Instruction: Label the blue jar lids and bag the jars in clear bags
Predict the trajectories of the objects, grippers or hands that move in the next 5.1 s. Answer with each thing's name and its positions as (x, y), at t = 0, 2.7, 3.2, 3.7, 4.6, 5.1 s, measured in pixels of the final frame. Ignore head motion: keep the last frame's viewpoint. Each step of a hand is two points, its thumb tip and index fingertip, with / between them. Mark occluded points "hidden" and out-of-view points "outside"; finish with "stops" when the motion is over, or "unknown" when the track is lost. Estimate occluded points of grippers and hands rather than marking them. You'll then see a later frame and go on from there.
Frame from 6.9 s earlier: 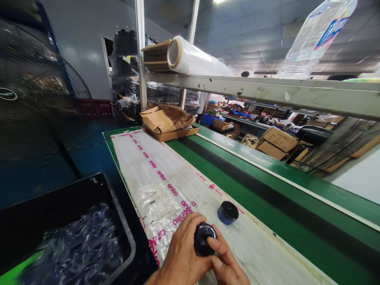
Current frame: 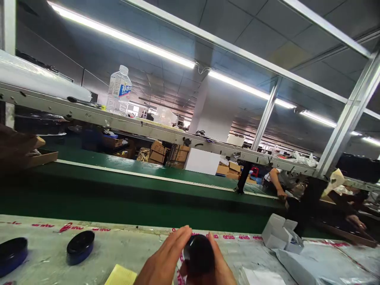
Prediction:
small blue jar with black lid: (199, 256) (220, 249) (224, 259) (223, 253) stops
yellow label sheet: (121, 277) (121, 277) outside outside outside outside
right hand: (207, 230)/(184, 254) (224, 256)/(220, 235) (220, 253)/(221, 245) (138, 281)/(137, 275) (143, 282)/outside (193, 250)/(190, 248)

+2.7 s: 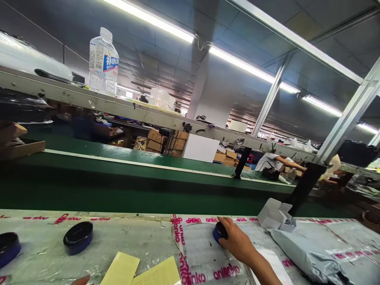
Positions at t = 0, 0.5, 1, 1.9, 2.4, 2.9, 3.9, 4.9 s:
small blue jar with black lid: (220, 232) (224, 241) (224, 236) (224, 236) (224, 236) (225, 234) (197, 253) (193, 251)
yellow label sheet: (121, 270) outside outside outside (136, 275) (143, 262) (135, 278) (135, 278)
right hand: (224, 238)/(219, 219) (220, 235)/(220, 228) (141, 266)/(140, 260) (146, 269)/(140, 273) (195, 237)/(193, 235) (224, 236)/(227, 212) (213, 253)/(215, 235) (212, 257)/(202, 250)

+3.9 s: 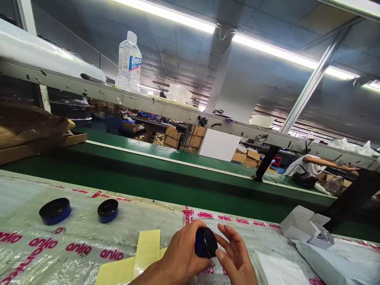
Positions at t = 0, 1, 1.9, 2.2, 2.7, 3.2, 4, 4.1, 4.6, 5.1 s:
small blue jar with black lid: (205, 242) (201, 240) (200, 241) (199, 241) (199, 240) (199, 239) (197, 241) (197, 241) (199, 242) (194, 238)
left hand: (207, 264)/(207, 232) (200, 242)/(202, 229) (200, 243)/(200, 228) (200, 244)/(200, 228) (199, 244)/(199, 227) (200, 242)/(199, 226) (197, 243)/(198, 227) (196, 244)/(198, 227) (197, 253)/(200, 230) (194, 246)/(197, 227)
right hand: (221, 245)/(224, 229) (220, 248)/(211, 240) (215, 247)/(205, 245) (214, 248)/(204, 244) (213, 247)/(203, 245) (214, 247)/(202, 245) (207, 253)/(200, 243) (209, 255)/(203, 239) (201, 260)/(208, 242) (196, 254)/(207, 232)

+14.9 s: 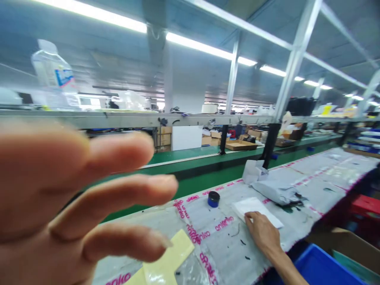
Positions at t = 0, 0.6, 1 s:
right hand: (248, 217)/(244, 217) (245, 207)/(242, 209) (246, 206)/(246, 207)

